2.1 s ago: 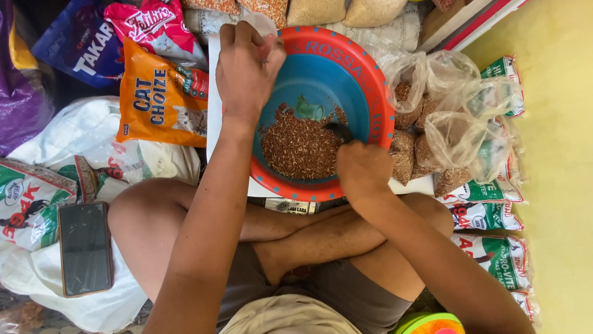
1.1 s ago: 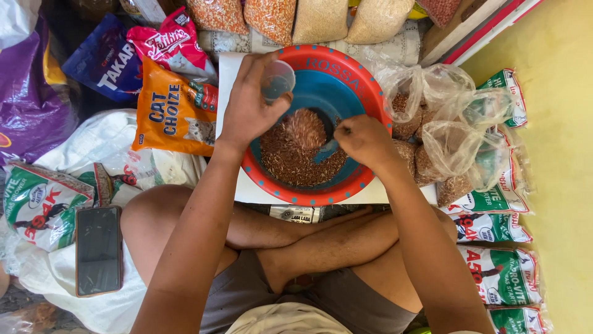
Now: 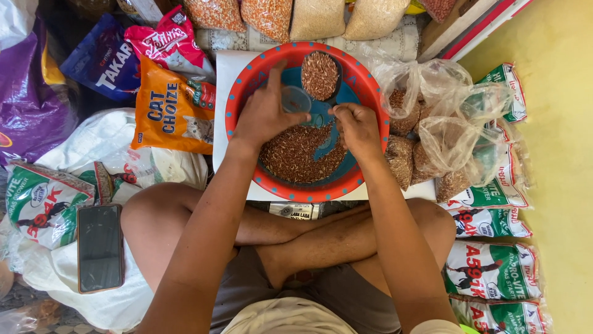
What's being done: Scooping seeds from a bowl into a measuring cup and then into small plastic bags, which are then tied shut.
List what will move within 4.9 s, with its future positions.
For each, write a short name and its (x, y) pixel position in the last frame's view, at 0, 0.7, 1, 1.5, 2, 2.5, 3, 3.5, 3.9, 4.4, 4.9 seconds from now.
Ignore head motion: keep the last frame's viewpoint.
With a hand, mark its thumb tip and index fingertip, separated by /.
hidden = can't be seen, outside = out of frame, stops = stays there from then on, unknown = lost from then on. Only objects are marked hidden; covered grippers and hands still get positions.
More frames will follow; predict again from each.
black plastic scoop: (322, 78) (315, 79) (312, 81) (309, 83) (310, 81) (310, 80) (311, 80) (312, 80) (314, 78) (318, 76) (311, 80)
left hand: (308, 120)/(284, 63) (313, 126)/(296, 91) (316, 118)/(292, 87) (316, 118)/(293, 87) (312, 118)/(290, 84) stops
right hand: (340, 109)/(329, 113) (337, 106)/(329, 110) (336, 106)/(329, 105) (333, 107)/(327, 104) (334, 107)/(328, 105) (333, 107)/(328, 107) (335, 105)/(329, 105) (336, 105)/(330, 105) (339, 105)/(333, 105) (340, 104)/(336, 103) (333, 107)/(331, 107)

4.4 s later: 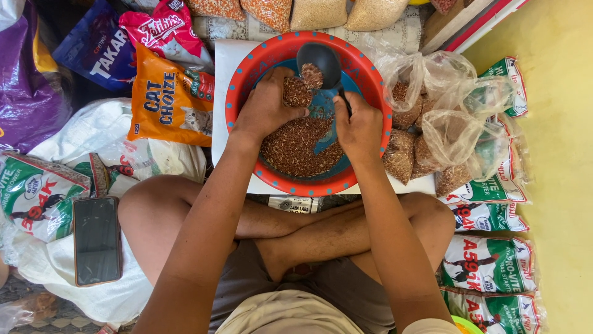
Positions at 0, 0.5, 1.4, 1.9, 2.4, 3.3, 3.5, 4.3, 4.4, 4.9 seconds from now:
black plastic scoop: (320, 68) (312, 72) (340, 51) (325, 83) (323, 86) (305, 94) (311, 87) (306, 103) (296, 117) (332, 68)
small clear measuring cup: (296, 93) (298, 94) (294, 80) (293, 72) (290, 68) (284, 65) (284, 64) (285, 65) (285, 65) (291, 79)
left hand: (305, 111)/(291, 74) (307, 113)/(290, 76) (304, 99)/(285, 61) (305, 94)/(282, 53) (303, 83)/(290, 42) (297, 76)/(272, 43) (298, 76)/(273, 44) (298, 77)/(272, 41) (298, 77)/(272, 41) (305, 90)/(273, 48)
right hand: (342, 97)/(338, 96) (335, 100)/(333, 100) (354, 95)/(358, 83) (339, 112)/(349, 102) (337, 113)/(348, 108) (332, 110)/(333, 113) (339, 102)/(342, 109) (330, 119)/(333, 110) (324, 125)/(328, 123) (354, 103)/(357, 94)

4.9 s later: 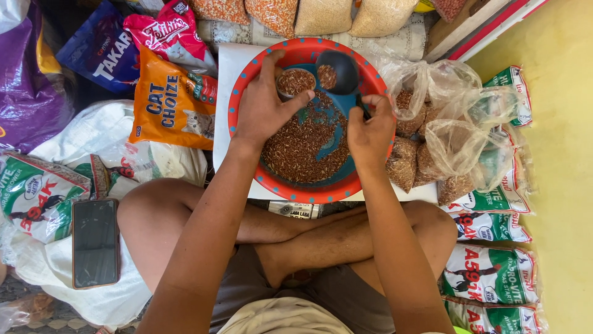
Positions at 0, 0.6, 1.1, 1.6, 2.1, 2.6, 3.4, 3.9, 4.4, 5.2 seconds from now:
black plastic scoop: (337, 73) (321, 70) (333, 64) (330, 77) (329, 82) (327, 84) (309, 111) (294, 127) (333, 67) (328, 70)
small clear measuring cup: (296, 83) (302, 94) (301, 93) (301, 86) (301, 86) (301, 88) (300, 86) (297, 81) (297, 91) (298, 90)
left hand: (309, 95)/(278, 52) (310, 117)/(279, 47) (308, 116)/(276, 42) (308, 108)/(294, 77) (308, 108)/(285, 101) (307, 110)/(287, 102) (309, 105)/(302, 82) (307, 101)/(297, 79) (306, 112)/(289, 75) (308, 104)/(304, 79)
right hand: (358, 110)/(362, 100) (347, 111)/(353, 97) (354, 107)/(360, 94) (350, 112)/(356, 100) (347, 113)/(353, 101) (346, 114)/(352, 102) (329, 120)/(331, 114) (322, 133)/(321, 131) (351, 104)/(355, 99) (352, 104)/(353, 93)

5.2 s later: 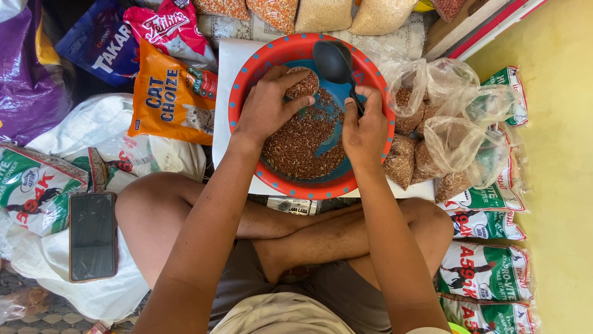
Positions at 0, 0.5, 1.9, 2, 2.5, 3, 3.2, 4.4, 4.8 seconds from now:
black plastic scoop: (333, 63) (326, 81) (317, 95) (308, 105) (307, 104) (329, 63) (305, 107) (331, 62) (325, 58)
small clear measuring cup: (301, 83) (303, 84) (300, 78) (300, 78) (296, 70) (299, 78) (298, 73) (302, 86) (302, 85)
left hand: (312, 97)/(308, 72) (312, 100)/(309, 74) (312, 88)/(312, 69) (311, 88)/(313, 71) (309, 84)/(308, 61) (314, 90)/(283, 42) (311, 85)/(281, 39) (313, 106)/(288, 51) (309, 107)/(288, 49)
right hand: (356, 98)/(357, 88) (348, 106)/(349, 98) (336, 114)/(338, 107) (330, 118)/(329, 110) (338, 116)/(335, 122) (349, 103)/(351, 100) (331, 119)/(330, 114) (356, 99)/(356, 90) (353, 100)/(355, 90)

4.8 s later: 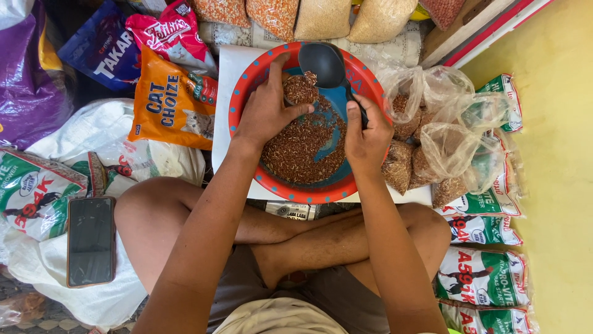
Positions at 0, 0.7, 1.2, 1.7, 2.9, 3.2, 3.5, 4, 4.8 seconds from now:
black plastic scoop: (322, 66) (290, 108) stops
small clear measuring cup: (300, 91) (315, 86) (322, 102) (322, 104) (316, 99) (315, 100) (319, 103) (322, 119) (325, 117)
left hand: (308, 113)/(286, 57) (324, 111)/(303, 50) (328, 126)/(319, 56) (324, 128)/(313, 54) (309, 122)/(306, 56) (319, 120)/(307, 58) (322, 125)/(315, 65) (325, 104)/(323, 95) (249, 143)/(221, 91)
right hand: (350, 106)/(352, 96) (350, 106)/(355, 90) (302, 138)/(326, 81) (310, 127)/(329, 80) (299, 141)/(302, 111) (328, 125)/(327, 87) (320, 128)/(334, 86) (308, 140)/(324, 98) (315, 135)/(325, 98)

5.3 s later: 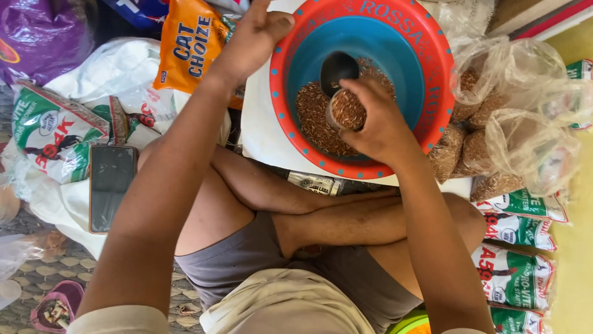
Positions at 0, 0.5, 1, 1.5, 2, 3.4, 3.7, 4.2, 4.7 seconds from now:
small clear plastic bag: hidden hidden hidden hidden hidden outside (386, 15) (378, 15) (368, 31)
left hand: (287, 21)/outside (220, 103)/(226, 101) (249, 128)/(246, 133) (223, 131)/(234, 121) (98, 61)/(101, 54) (407, 57)/(404, 0) (367, 21)/(372, 12) (359, 19)/(363, 28) (366, 3)/(370, 9)
right hand: (348, 137)/(342, 82) (345, 135)/(345, 87) (347, 132)/(351, 95) (378, 192)/(377, 185) (365, 185)/(364, 180) (389, 26)/(392, 40) (385, 17)/outside (383, 41)/(402, 19) (383, 52)/(396, 43)

